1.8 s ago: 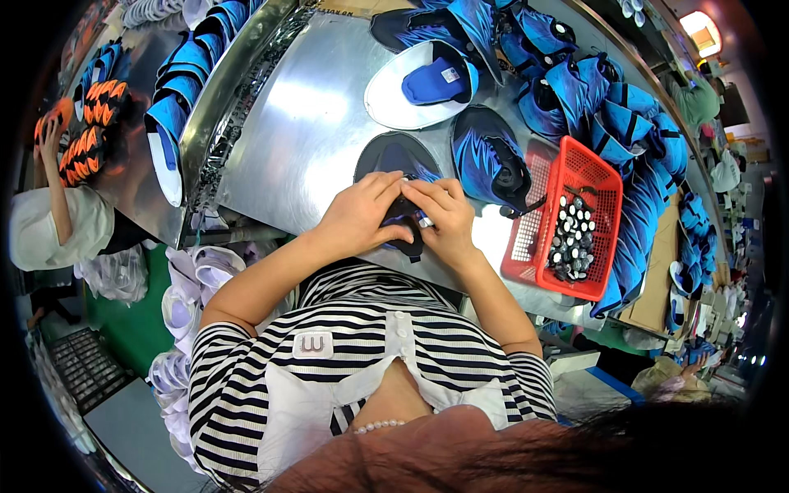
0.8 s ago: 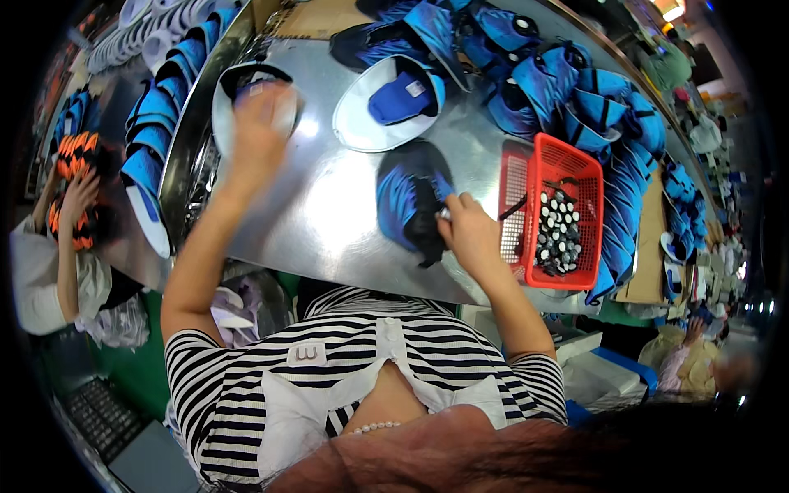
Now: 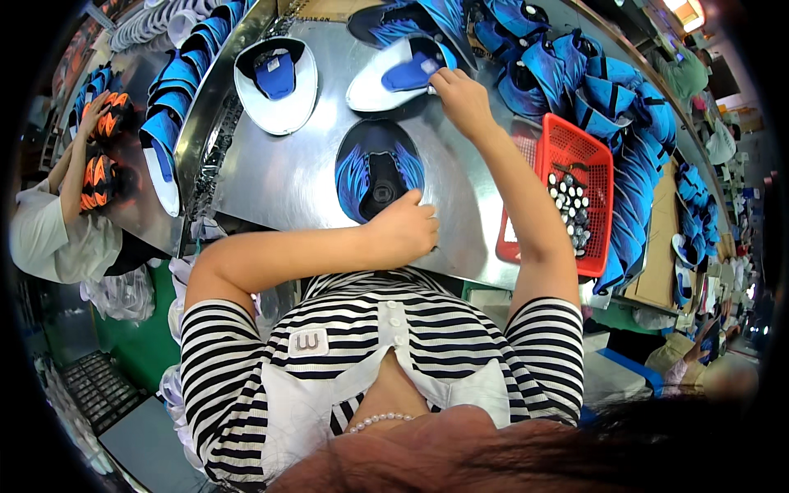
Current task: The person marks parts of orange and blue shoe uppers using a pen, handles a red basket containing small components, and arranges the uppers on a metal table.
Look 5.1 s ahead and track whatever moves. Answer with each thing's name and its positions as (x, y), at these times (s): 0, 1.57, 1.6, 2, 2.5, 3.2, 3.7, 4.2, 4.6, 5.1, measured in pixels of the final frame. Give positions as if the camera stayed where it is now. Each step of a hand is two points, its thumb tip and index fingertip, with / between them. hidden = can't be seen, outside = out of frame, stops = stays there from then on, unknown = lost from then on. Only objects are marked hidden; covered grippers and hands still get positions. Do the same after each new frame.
blue and black shoe upper: (378, 173) (353, 185) (353, 185) (353, 185) (353, 185) (353, 185) (353, 185) (353, 185) (355, 197) (358, 201)
blue and black shoe upper: (401, 73) (465, 132) stops
white and blue lighter: hidden (424, 164) (424, 164) (424, 165) (433, 206) (398, 208) (449, 232) (415, 234) (408, 236) (399, 239)
round black lace dial: hidden (403, 192) (403, 192) (402, 188) (384, 165) (387, 140) (351, 144) (378, 181) (385, 215) (387, 200)
left hand: (420, 244)/(428, 237) (395, 186)/(400, 198) (394, 186)/(400, 198) (391, 183)/(400, 195) (376, 159)/(387, 163) (378, 138)/(385, 140) (345, 144)/(355, 139) (367, 175)/(382, 178) (378, 220)/(381, 212) (378, 206)/(384, 199)
right hand: (439, 92)/(434, 82) (427, 161)/(413, 160) (428, 161)/(413, 160) (431, 163)/(414, 162) (415, 193)/(407, 193) (371, 205)/(366, 196) (423, 225)/(409, 202) (395, 240)/(391, 221) (403, 253)/(393, 223) (398, 249)/(392, 223)

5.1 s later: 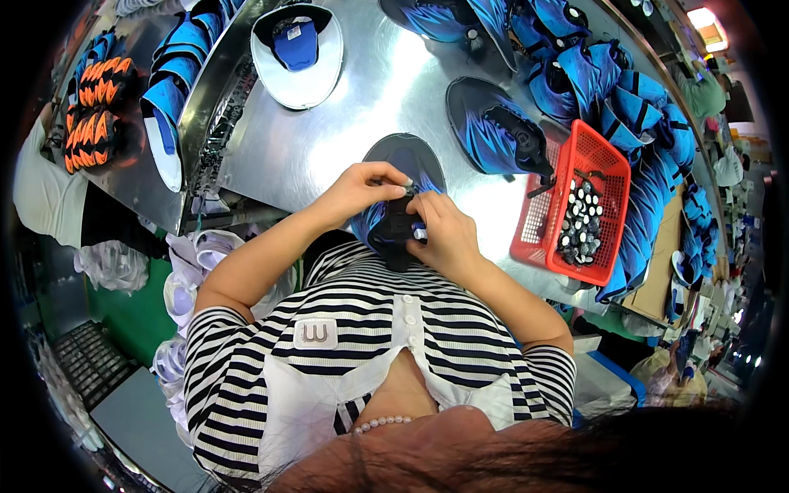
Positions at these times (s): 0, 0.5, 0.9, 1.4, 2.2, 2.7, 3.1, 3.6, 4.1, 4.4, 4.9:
blue and black shoe upper: (398, 201) (405, 197) (404, 197) (403, 190) (396, 204) (397, 199) (297, 95) (305, 18) (298, 13) stops
blue and black shoe upper: (496, 128) (496, 128) (496, 128) (496, 128) (496, 128) (496, 128) (495, 129) (352, 109) (352, 109) (319, 96) (346, 172)
blue and black shoe upper: (492, 18) (492, 18) (492, 18) (492, 18) (492, 18) (492, 18) (492, 18) (492, 18) (445, 18) (441, 114) (449, 102)
white and blue lighter: (419, 232) (428, 243) (427, 246) (425, 226) (483, 198) (449, 185) (541, 122) (479, 53) (482, 47) (490, 123) (390, 160)
round black lace dial: (411, 190) (410, 206) hidden hidden hidden hidden hidden hidden hidden hidden hidden
left hand: (401, 196)/(407, 188) (399, 213)/(398, 206) (399, 231)/(401, 213) (402, 226)/(404, 193) (404, 194)/(410, 175) (404, 176)/(404, 144) (279, 53)/(279, 37) outside (285, 174)/(301, 154) (343, 161)/(337, 156) (367, 132)/(367, 104)
right hand: (416, 241)/(414, 215) (419, 235)/(425, 221) (417, 238)/(415, 210) (415, 215)/(415, 201) (450, 192)/(452, 162) (421, 156)/(429, 147) (523, 116)/(533, 105) (473, 47)/(482, 37) (475, 50)/(469, 37) (500, 145)/(484, 137) (359, 167)/(361, 119)

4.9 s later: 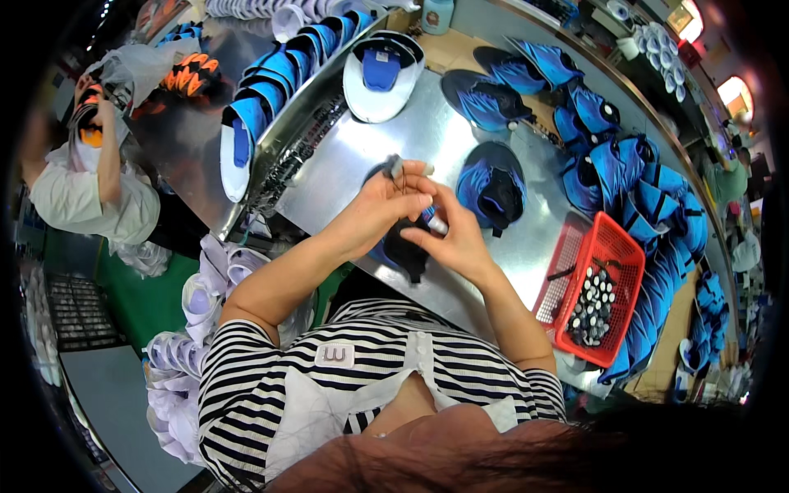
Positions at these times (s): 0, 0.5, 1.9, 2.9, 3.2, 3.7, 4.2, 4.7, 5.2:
white and blue lighter: (436, 226) (457, 231) (422, 227) (460, 212) (445, 214) (458, 220) (425, 225) (408, 246) (441, 257)
round black lace dial: (394, 168) (416, 196) (409, 179) (419, 202) (420, 209) (407, 181) (403, 168) (418, 163) (402, 206)
left hand: (424, 198)/(427, 175) (406, 210)/(413, 193) (411, 195)/(408, 179) (420, 211)/(418, 196) (419, 216)/(419, 203) (406, 189)/(410, 185) (406, 176)/(409, 174) (421, 168)/(421, 155) (399, 218)/(400, 189)
right hand: (411, 226)/(419, 186) (424, 232)/(426, 205) (398, 230)/(392, 218) (437, 204)/(434, 196) (435, 210)/(438, 199) (429, 219)/(421, 204) (396, 223)/(391, 217) (390, 241)/(390, 231) (449, 259)/(428, 229)

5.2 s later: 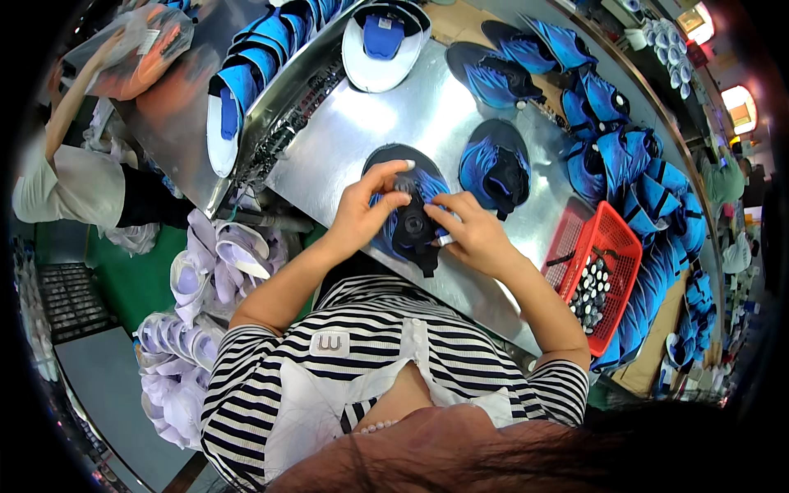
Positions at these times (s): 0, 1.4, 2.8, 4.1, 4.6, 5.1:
blue and black shoe upper: (407, 207) (416, 223) (407, 245) (407, 224) stops
white and blue lighter: (444, 239) (462, 251) (494, 244) stops
dark thread snips: hidden hidden hidden hidden (470, 180) (453, 190)
round black lace dial: (404, 184) (414, 261) (428, 208) (388, 194) (378, 193) (386, 204)
left hand: (401, 196)/(403, 166) (412, 267)/(417, 252) (434, 218)/(434, 202) (383, 200)/(388, 182) (379, 206)/(376, 189) (388, 213)/(385, 192)
right hand: (451, 241)/(431, 209) (452, 240)/(452, 270) (610, 243)/(616, 233) (456, 214)/(435, 184) (472, 195)/(465, 156) (439, 210)/(430, 187)

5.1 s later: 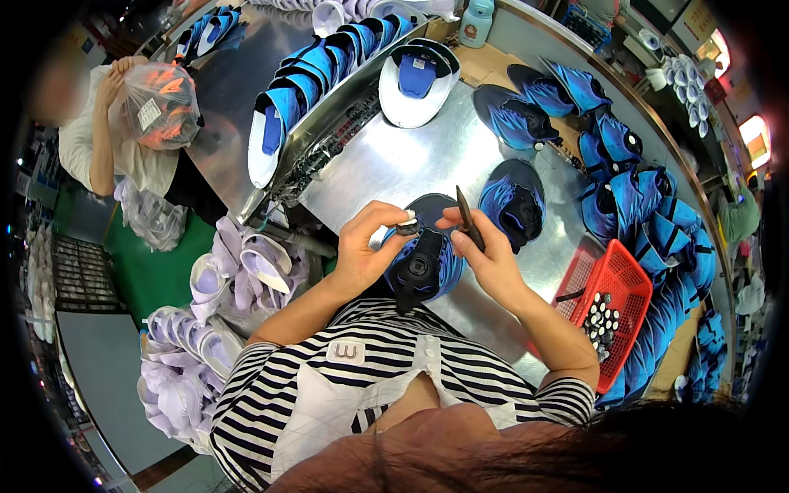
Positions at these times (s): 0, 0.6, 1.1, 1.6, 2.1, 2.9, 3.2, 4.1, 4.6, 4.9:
dark thread snips: (469, 219) (434, 241) (434, 251) (435, 260) (435, 268) (442, 263) (440, 264) (438, 272) (432, 267) (458, 239)
round black lace dial: (407, 227) (422, 211) (426, 214) (430, 216) (434, 218) (428, 246) (426, 240) (430, 253) hidden hidden
left hand: (408, 236)/(407, 216) (421, 222)/(416, 204) (432, 200)/(435, 204) (422, 189)/(423, 182) (425, 214)/(436, 216) (420, 253)/(427, 242) (421, 243)/(423, 244) (425, 253)/(421, 250) (418, 274)/(424, 241) (429, 268)/(434, 224)
right hand: (454, 236)/(448, 215) (422, 259)/(413, 230) (432, 241)/(428, 242) (418, 238)/(419, 216) (448, 282)/(444, 256) (437, 269)/(439, 253) (438, 268)/(439, 255) (439, 269)/(440, 258) (436, 266)/(432, 245) (446, 241)/(451, 227)

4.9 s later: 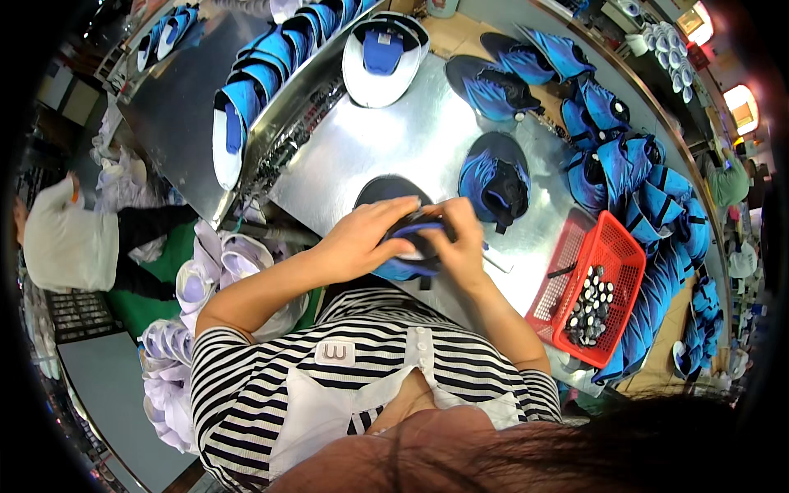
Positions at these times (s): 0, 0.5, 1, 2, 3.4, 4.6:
blue and black shoe upper: (404, 232) (363, 86) (380, 103) stops
white and blue lighter: (497, 258) (497, 258) (497, 258) (472, 219) (471, 247) (455, 236)
dark thread snips: (441, 224) (604, 254) hidden hidden hidden hidden
round black lace dial: hidden hidden hidden (442, 195) (421, 198) (432, 253)
left hand: (411, 259)/(413, 211) (343, 51)/(345, 37) (462, 218)/(477, 224) (440, 203)/(448, 210) (417, 205)/(431, 204) (431, 252)/(434, 265)
right hand: (428, 227)/(432, 211) (597, 253)/(606, 252) (545, 275)/(551, 253) (452, 225)/(462, 200) (461, 238)/(458, 222) (469, 217)/(447, 220)

